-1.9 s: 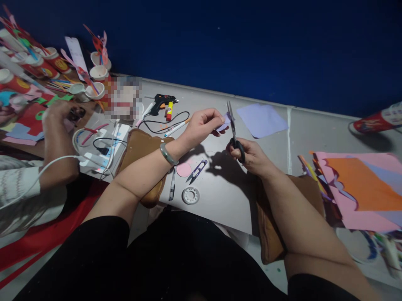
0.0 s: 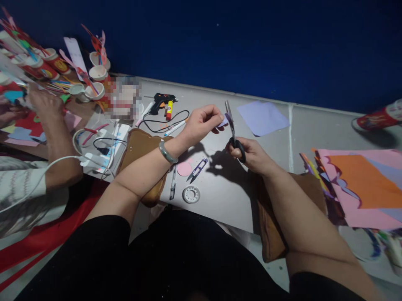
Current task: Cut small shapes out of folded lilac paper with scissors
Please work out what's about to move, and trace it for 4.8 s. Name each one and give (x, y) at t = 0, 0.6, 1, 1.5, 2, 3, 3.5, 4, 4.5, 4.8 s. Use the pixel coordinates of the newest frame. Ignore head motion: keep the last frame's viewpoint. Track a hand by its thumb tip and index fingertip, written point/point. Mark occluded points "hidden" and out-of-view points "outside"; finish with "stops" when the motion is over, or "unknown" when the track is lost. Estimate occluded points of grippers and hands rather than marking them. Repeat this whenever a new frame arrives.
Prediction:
small folded lilac paper piece: (224, 121) (224, 120) (223, 121) (223, 119) (217, 117) (217, 117) (217, 116) (217, 115) (226, 115) (220, 112)
left hand: (229, 112)/(217, 121) (226, 113)/(217, 121) (229, 114)/(218, 122) (237, 113)/(222, 123) (238, 111)/(221, 121) (237, 113)/(221, 122) (234, 113)/(222, 121) (233, 115)/(222, 121) (234, 105)/(223, 121) (238, 112)/(226, 121)

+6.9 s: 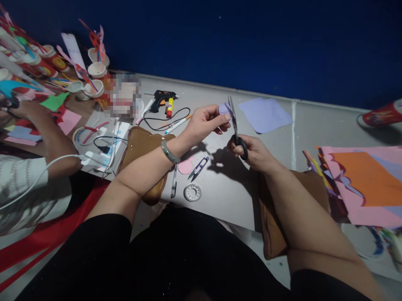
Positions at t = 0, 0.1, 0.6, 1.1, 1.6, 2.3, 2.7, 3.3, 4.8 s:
small folded lilac paper piece: (225, 110) (225, 110) (225, 110) (227, 108) (228, 108) (231, 108) (233, 107) stops
left hand: (243, 110)/(225, 120) (244, 111)/(225, 121) (243, 112)/(225, 121) (241, 110)/(221, 120) (237, 107)/(221, 117) (238, 108)/(221, 117) (235, 105)/(222, 116) (243, 114)/(223, 121) (235, 110)/(222, 118)

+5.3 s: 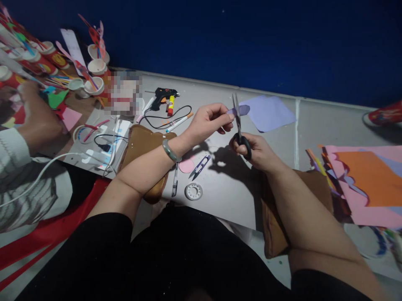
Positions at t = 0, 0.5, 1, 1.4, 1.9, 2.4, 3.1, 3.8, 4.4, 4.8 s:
small folded lilac paper piece: (240, 110) (240, 110) (240, 111) (239, 112) (238, 112) (236, 111) (235, 116) stops
left hand: (246, 108)/(226, 120) (242, 110)/(225, 119) (243, 106)/(225, 118) (240, 107)/(225, 118) (238, 109)/(222, 117) (239, 105)/(222, 117) (236, 112)/(222, 118) (234, 113)/(224, 119) (238, 113)/(223, 119) (234, 113)/(222, 117)

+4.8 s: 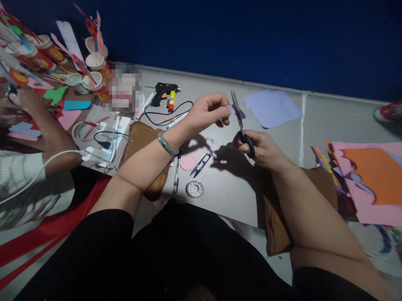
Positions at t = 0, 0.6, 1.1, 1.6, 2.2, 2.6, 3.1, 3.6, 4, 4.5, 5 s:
black-handled scissors: (241, 124) (240, 124) (241, 123) (295, 101) (255, 113) (268, 109) (272, 108) (261, 113) (257, 115) (265, 110) (232, 127)
small folded lilac paper piece: (237, 111) (234, 109) (230, 107) (221, 126) (226, 135) (231, 133) (241, 122) (244, 127) (239, 132) (231, 99) (226, 101)
left hand: (238, 108)/(225, 113) (235, 106)/(224, 110) (231, 106)/(224, 110) (219, 128)/(214, 129) (221, 135)/(225, 134) (224, 133)/(234, 136) (236, 122)/(244, 122) (239, 122)/(238, 125) (245, 135)/(233, 134) (232, 104)/(225, 110) (229, 106)/(223, 110)
right hand: (232, 146)/(242, 148) (230, 146)/(241, 148) (230, 144)/(239, 146) (262, 113)/(267, 124) (237, 121)/(242, 126) (246, 116)/(250, 123) (244, 123)/(248, 119) (236, 127)/(249, 133) (233, 130)/(245, 133) (242, 125)/(245, 129) (218, 145)/(226, 147)

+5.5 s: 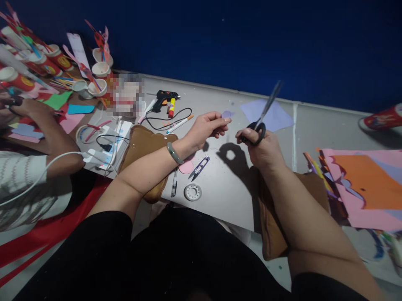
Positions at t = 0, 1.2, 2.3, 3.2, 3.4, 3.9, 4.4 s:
black-handled scissors: (261, 120) (233, 133) (236, 130) stops
left hand: (233, 118)/(224, 124) (231, 109)/(223, 116) (235, 116)/(227, 122) (236, 114)/(228, 121) stops
right hand: (239, 128)/(240, 135) (218, 149)/(225, 149) (225, 146)/(229, 150) (224, 146)/(231, 151) stops

